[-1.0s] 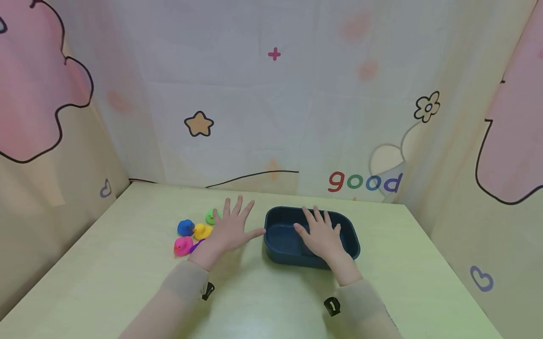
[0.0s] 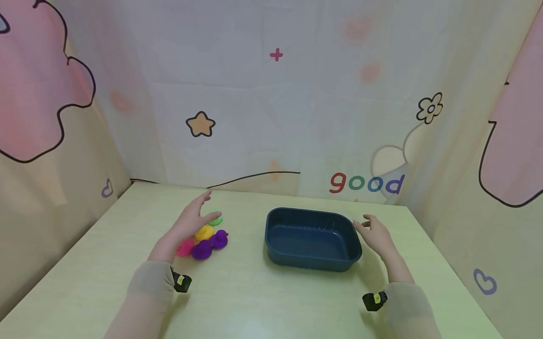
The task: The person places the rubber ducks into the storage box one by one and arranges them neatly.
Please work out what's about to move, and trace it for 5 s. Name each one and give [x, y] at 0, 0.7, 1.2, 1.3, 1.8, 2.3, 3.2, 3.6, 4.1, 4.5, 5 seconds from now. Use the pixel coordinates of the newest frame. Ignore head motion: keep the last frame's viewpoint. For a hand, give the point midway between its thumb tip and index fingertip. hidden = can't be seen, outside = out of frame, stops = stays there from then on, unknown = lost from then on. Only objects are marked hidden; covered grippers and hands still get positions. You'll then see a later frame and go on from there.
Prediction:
dark blue storage box: [313, 238] [313, 238] [311, 239] [309, 239] [301, 240] stops
blue rubber duck: [187, 228] [187, 228] [187, 228] [187, 228] [187, 228] [186, 227] [183, 221] [179, 215] [179, 217] [182, 216] [196, 214]
left hand: [223, 199] [201, 196] [192, 204] [190, 206] [194, 215] [199, 222] [195, 217] [192, 212] [191, 212] [195, 213] [208, 209]
right hand: [356, 216] [350, 228] [348, 228] [346, 228] [339, 228] stops

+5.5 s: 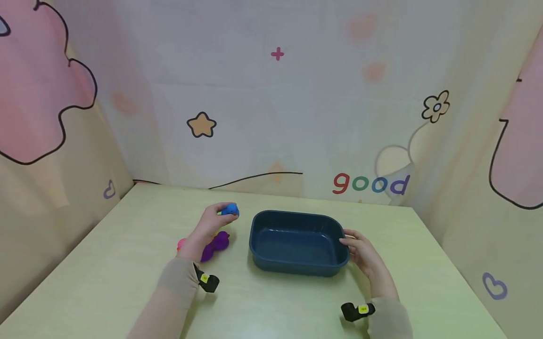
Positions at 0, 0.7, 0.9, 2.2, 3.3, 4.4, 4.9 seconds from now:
blue rubber duck: [230, 210] [258, 211] [266, 212] [324, 235] [324, 241] stops
left hand: [241, 208] [267, 209] [275, 210] [327, 235] [307, 224] [219, 200] [195, 221]

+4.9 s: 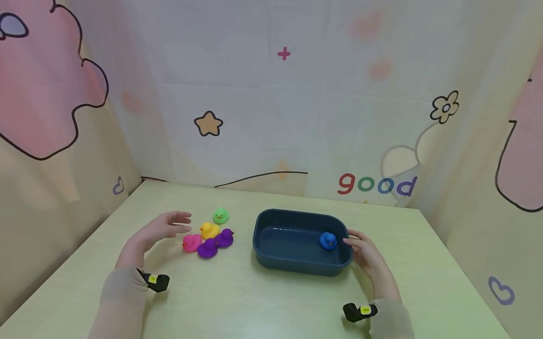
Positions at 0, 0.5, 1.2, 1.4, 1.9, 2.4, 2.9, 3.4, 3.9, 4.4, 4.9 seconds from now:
pink rubber duck: [192, 243] [192, 243] [192, 243] [192, 243] [185, 234] [181, 226] [187, 225] [201, 213] [224, 203] [262, 204] [294, 212]
left hand: [200, 218] [200, 231] [203, 237] [203, 238] [199, 231] [194, 220] [200, 219] [213, 209] [234, 199] [271, 201] [300, 209]

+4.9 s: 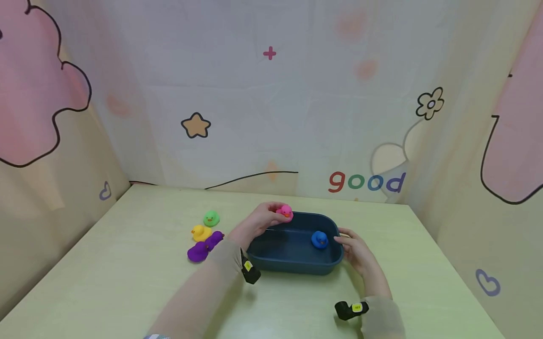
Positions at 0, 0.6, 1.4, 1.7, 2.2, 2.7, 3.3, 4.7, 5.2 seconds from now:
pink rubber duck: [284, 212] [301, 223] [303, 233] [304, 233] [302, 237] stops
left hand: [290, 209] [305, 221] [307, 230] [307, 231] [303, 233] [289, 222] [244, 188] [220, 214] [221, 213]

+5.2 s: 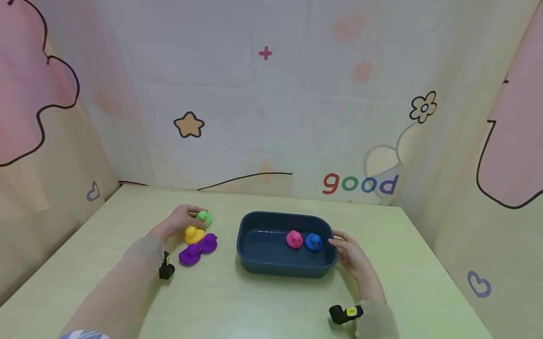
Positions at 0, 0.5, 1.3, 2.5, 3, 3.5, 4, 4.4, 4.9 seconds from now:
green rubber duck: [204, 219] [203, 207] [206, 206] [259, 210] [275, 221] [278, 228] [277, 234] stops
left hand: [215, 214] [213, 204] [217, 203] [266, 207] [281, 218] [285, 226] [283, 232] [282, 233] [278, 230]

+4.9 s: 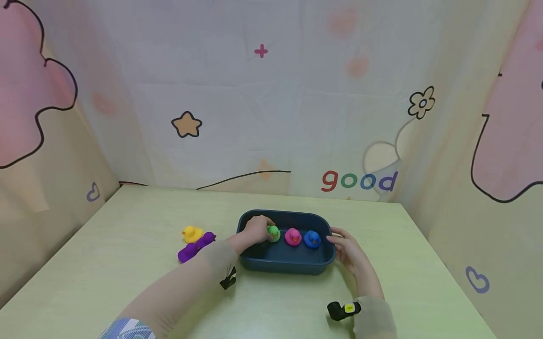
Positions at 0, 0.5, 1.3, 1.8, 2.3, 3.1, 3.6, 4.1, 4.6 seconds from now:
left hand: [277, 229] [270, 225] [227, 209] [202, 210] [201, 224] [202, 225] [199, 218] stops

